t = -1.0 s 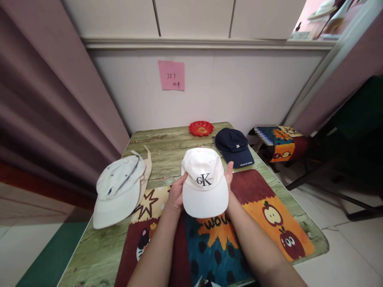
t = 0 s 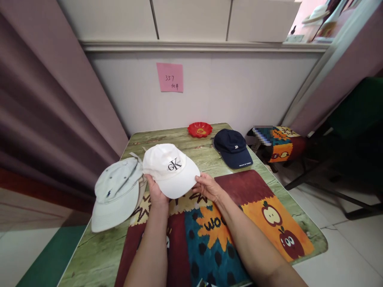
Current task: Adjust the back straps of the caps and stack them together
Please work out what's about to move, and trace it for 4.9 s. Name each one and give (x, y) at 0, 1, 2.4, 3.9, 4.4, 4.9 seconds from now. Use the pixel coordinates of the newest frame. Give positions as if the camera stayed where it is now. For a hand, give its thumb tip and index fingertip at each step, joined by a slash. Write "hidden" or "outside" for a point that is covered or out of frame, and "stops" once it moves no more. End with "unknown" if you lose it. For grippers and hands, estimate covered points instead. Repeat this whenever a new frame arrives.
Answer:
white cap with black CK logo: (171, 170) (233, 130) hidden (233, 144) stops
white cap with small navy polo logo: (117, 192) (117, 192) (117, 192) (111, 197) (101, 196) (161, 169)
left hand: (144, 174)/(157, 162) (162, 167)/(174, 163) (167, 171)/(174, 169) unknown
right hand: (195, 178)/(191, 176) (244, 148)/(244, 147) unknown

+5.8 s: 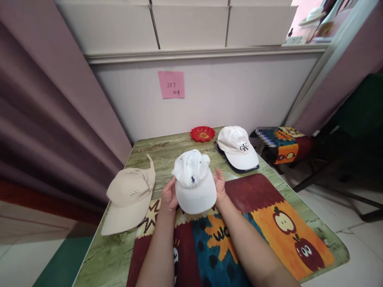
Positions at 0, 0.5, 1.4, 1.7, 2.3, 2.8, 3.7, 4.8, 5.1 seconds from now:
white cap with small navy polo logo: (194, 180) (194, 180) (193, 183) (192, 183) (191, 171) (192, 166) (190, 170) (191, 172) (192, 173)
left hand: (175, 178)/(178, 170) (169, 178)/(179, 170) (171, 174)/(179, 166) (173, 173)/(179, 171) (174, 170)/(174, 165) (176, 170)/(174, 166) (169, 176)/(171, 174) (181, 176)/(178, 165) (184, 173)/(181, 168)
right hand: (214, 167)/(200, 168) (218, 165)/(202, 165) (212, 167)/(205, 164) (206, 174)/(204, 169) (208, 165)/(206, 160) (213, 160)/(212, 156) (205, 168)/(210, 177) (205, 164)/(203, 163) (207, 161)/(207, 158)

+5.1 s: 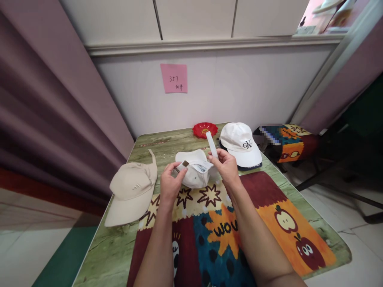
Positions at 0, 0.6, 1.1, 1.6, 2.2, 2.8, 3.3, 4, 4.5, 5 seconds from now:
left hand: (185, 169)/(183, 164) (189, 169)/(185, 164) (191, 171)/(187, 170) (193, 170)/(192, 165) (190, 169)/(190, 165) (190, 171)/(185, 166) (187, 167)/(184, 166) stops
right hand: (209, 157)/(209, 154) (204, 159)/(204, 161) (193, 168)/(193, 165) (195, 166)/(196, 160) (192, 166)/(191, 165) (190, 168)/(190, 165) (193, 165)/(192, 164) (201, 162)/(199, 164) (195, 165)/(196, 171) (196, 166)/(195, 171)

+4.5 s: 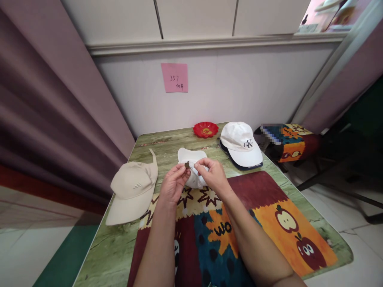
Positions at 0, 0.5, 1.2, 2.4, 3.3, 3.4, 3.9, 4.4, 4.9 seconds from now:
left hand: (187, 168)/(184, 166) (187, 167)/(184, 165) (187, 166)/(185, 164) (188, 167)/(187, 168) (189, 168)/(187, 168) (189, 168)/(186, 167) (190, 169)/(188, 169) (192, 171)/(189, 170) (193, 172)/(191, 167)

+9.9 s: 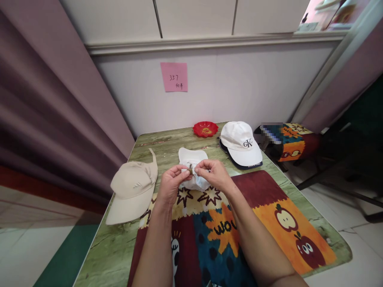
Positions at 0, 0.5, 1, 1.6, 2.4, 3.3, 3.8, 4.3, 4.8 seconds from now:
left hand: (191, 172)/(188, 170) (182, 167)/(179, 165) (187, 169)/(183, 164) (191, 174)/(189, 168) (186, 170)/(182, 167) (181, 170)/(183, 166) (186, 173)/(184, 175) (184, 169)/(186, 167) (186, 170)/(187, 168)
right hand: (197, 170)/(196, 172) (209, 155)/(202, 163) (198, 168)/(199, 169) (199, 170)/(197, 170) (199, 169)/(200, 170) (200, 170)/(199, 174) (194, 170)/(194, 172) (191, 175)/(192, 174) (192, 173)/(194, 175)

